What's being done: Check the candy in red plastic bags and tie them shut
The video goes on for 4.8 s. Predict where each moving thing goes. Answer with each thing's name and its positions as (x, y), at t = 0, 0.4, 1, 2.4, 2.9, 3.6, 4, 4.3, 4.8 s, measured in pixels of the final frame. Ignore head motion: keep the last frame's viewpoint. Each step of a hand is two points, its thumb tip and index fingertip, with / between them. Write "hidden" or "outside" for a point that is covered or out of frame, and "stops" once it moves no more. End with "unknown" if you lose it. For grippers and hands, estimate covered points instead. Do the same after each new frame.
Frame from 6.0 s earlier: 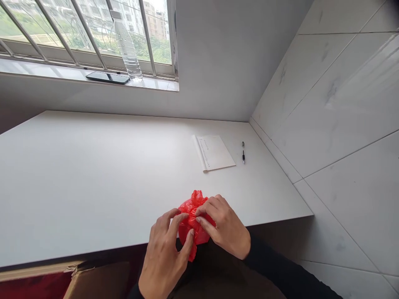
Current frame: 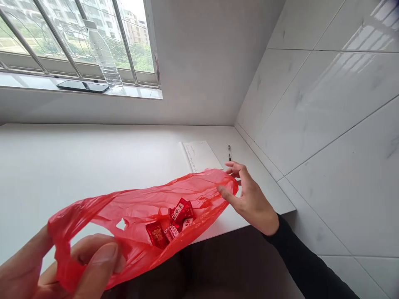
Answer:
red plastic candy bag: (159, 226) (154, 233) (168, 235) (188, 240) (174, 241) (180, 239) (183, 241) (181, 236) (188, 234)
right hand: (222, 185)/(226, 168) (224, 185)/(220, 181) (228, 172)/(226, 186) (191, 213)/(182, 197) (186, 233)/(182, 228) (183, 233)/(172, 206) (185, 212)/(184, 217) (192, 201)/(193, 205) (196, 222)/(197, 219)

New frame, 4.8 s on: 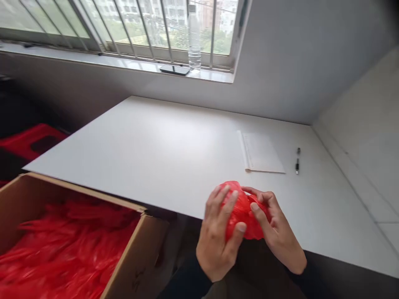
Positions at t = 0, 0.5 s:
red plastic candy bag: (243, 212) (237, 219)
left hand: (241, 226)/(238, 194) (212, 208)/(223, 204)
right hand: (253, 205)/(252, 203) (267, 201)/(255, 204)

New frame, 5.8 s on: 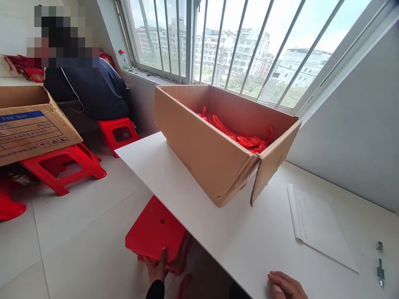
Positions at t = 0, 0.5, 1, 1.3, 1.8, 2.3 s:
open cardboard box of red bags: (224, 141) (224, 141) (224, 141) (220, 130) (221, 125) (217, 129)

